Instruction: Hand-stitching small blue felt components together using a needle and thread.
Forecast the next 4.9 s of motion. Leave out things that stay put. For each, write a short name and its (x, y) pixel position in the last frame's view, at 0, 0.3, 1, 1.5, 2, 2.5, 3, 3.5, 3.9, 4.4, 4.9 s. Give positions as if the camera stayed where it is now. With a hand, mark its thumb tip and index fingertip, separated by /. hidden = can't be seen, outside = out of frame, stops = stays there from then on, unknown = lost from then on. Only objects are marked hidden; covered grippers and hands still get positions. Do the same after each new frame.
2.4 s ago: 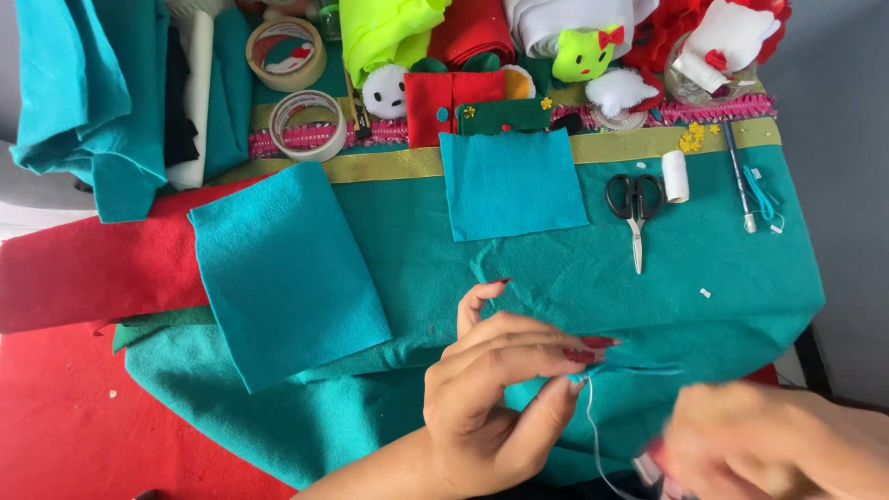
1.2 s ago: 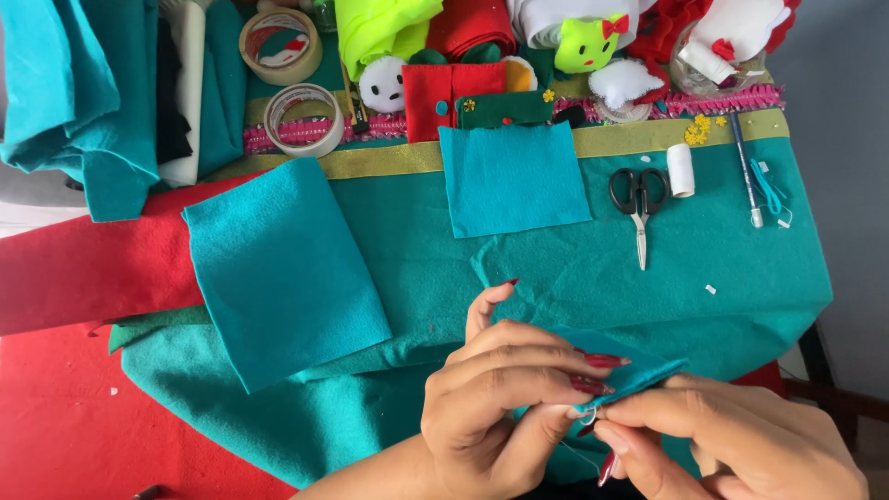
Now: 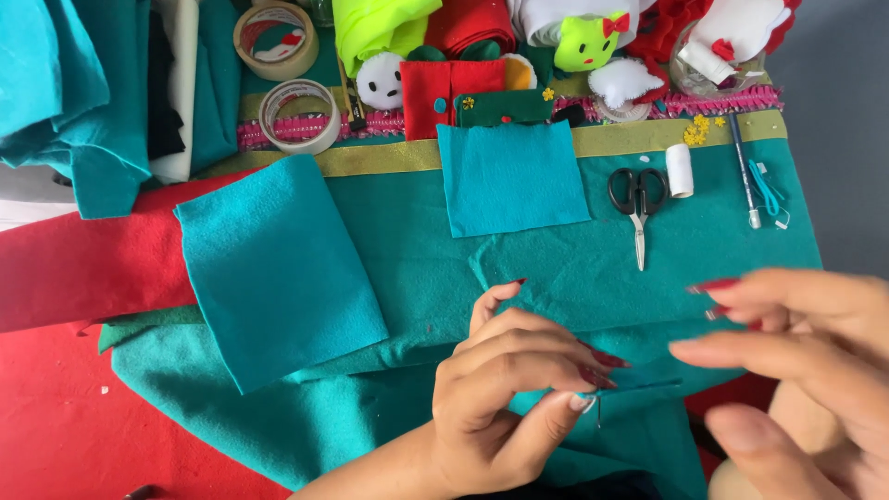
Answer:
small pinned blue felt pieces: (628, 387) (596, 392) (642, 419) (640, 420) (643, 427) (643, 423) (634, 426) (612, 377) (598, 364) (627, 382) (621, 405)
sewing needle with white thread: (599, 408) (600, 398) (730, 285) (695, 285) (740, 257) (748, 235) (730, 272) (621, 351) (607, 338) (655, 331) (629, 322)
left hand: (579, 389)/(587, 388) (588, 390)/(593, 385) (593, 402)/(607, 401) (586, 401)/(603, 403) (593, 402)/(605, 408) (591, 404)/(602, 406) (598, 394)/(596, 382) (593, 359)/(588, 358) (591, 350)/(588, 351) (583, 365)/(591, 361) (586, 368)/(592, 355)
right hand: (725, 402)/(690, 344) (612, 373)/(600, 376) (720, 305)/(726, 277) (729, 304)/(729, 301) (771, 262)/(766, 247) (778, 246)/(774, 233) (785, 300)/(776, 279) (634, 356)/(634, 344) (619, 356)/(611, 347) (697, 352)/(672, 329) (683, 340)/(638, 322)

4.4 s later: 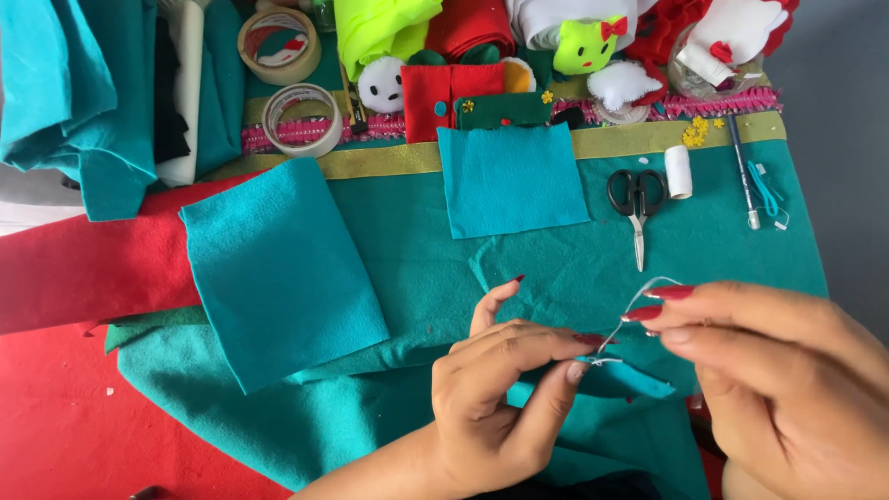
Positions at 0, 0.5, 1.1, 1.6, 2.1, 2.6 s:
small pinned blue felt pieces: (622, 378) (617, 400) (610, 395) (609, 389) (601, 376) (590, 371)
sewing needle with white thread: (650, 328) (624, 319) (613, 334) (611, 342) (609, 351) (600, 338)
left hand: (579, 361)/(587, 357) (583, 364)/(588, 351) (579, 357)/(584, 345) (584, 364)/(588, 353) (583, 350)/(580, 340) (578, 343)/(575, 336)
right hand: (691, 349)/(667, 326) (677, 337)/(633, 318) (664, 344)/(622, 329) (654, 384)/(617, 348) (626, 360)/(633, 338) (613, 369)/(620, 332)

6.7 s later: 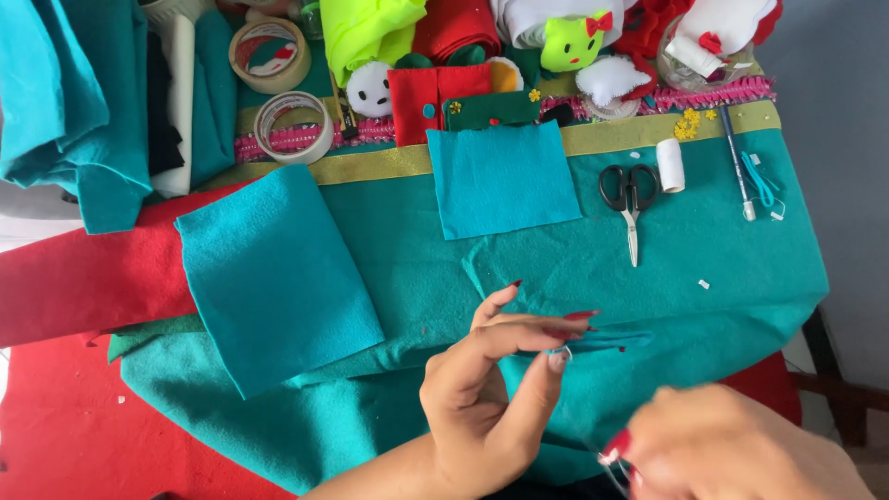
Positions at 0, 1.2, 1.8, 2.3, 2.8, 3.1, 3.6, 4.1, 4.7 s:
small pinned blue felt pieces: (600, 342) (610, 356) (603, 354) (605, 347) (625, 393) (618, 366) (609, 362) (614, 369) (617, 369)
sewing needle with white thread: (611, 465) (577, 384) (573, 372) (576, 366) (590, 374) (582, 367) (577, 386) stops
left hand: (562, 354)/(558, 354) (555, 376)/(553, 376) (558, 366)/(528, 350) (560, 354)/(536, 343) (580, 373)/(537, 331) (573, 372)/(533, 327) (561, 368)/(523, 324) (562, 374)/(527, 335) (565, 376)/(532, 338)
right hand: (653, 486)/(657, 473) (578, 391)/(585, 403) (575, 396)/(613, 397) (586, 381)/(626, 402) (746, 416)/(731, 378) (612, 391)/(611, 396) (601, 402)/(591, 449) (599, 389)/(583, 422) (606, 390)/(584, 418)

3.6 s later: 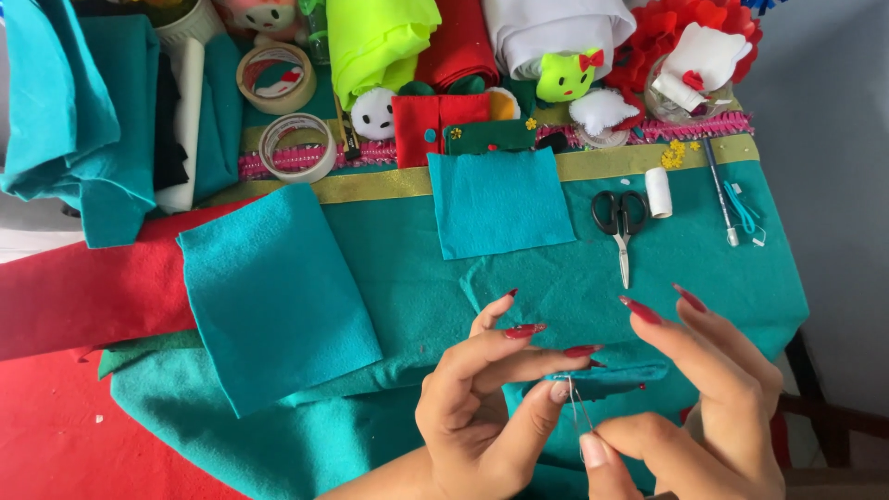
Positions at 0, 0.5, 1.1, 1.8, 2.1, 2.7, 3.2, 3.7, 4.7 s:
small pinned blue felt pieces: (608, 379) (613, 386) (617, 386) (616, 395) (619, 398) (605, 409) (633, 426) (636, 436) (640, 439)
sewing needle with white thread: (576, 403) (577, 400) (579, 402) (580, 412) (582, 412) (595, 416) (619, 385) (689, 311) (765, 256)
left hand: (563, 385)/(526, 342) (564, 391)/(531, 353) (567, 393)/(536, 356) (567, 397)/(533, 357) (571, 401)/(539, 361) (581, 411)/(565, 389) (590, 415)/(556, 408) (573, 424)/(555, 413) (584, 430)/(552, 415)
right hand: (600, 418)/(591, 465) (599, 405)/(583, 439) (606, 407)/(584, 434) (615, 426)/(586, 458) (613, 419)/(583, 447) (641, 392)/(613, 383) (635, 343)/(621, 360) (718, 280)/(693, 289) (815, 279)/(808, 250)

